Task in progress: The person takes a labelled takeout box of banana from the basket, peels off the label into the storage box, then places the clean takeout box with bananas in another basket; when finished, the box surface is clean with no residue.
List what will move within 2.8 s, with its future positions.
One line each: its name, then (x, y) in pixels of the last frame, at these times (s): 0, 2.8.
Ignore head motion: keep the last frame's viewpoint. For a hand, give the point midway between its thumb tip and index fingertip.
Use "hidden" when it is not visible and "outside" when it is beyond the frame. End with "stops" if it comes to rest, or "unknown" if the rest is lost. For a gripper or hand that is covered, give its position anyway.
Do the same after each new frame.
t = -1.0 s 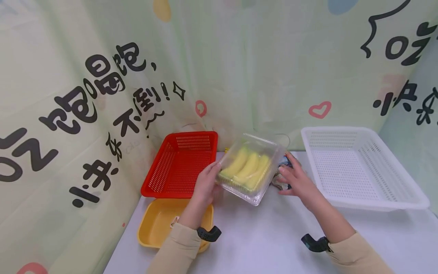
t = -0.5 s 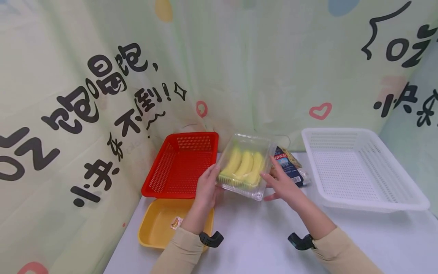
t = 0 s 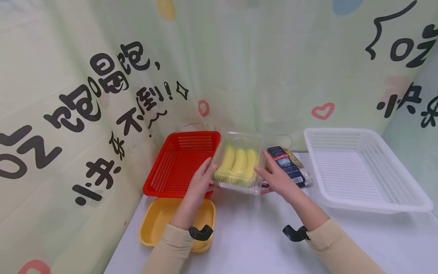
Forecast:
clear plastic takeout box of bananas: (238, 163) (187, 163)
right hand: (263, 157) (200, 161)

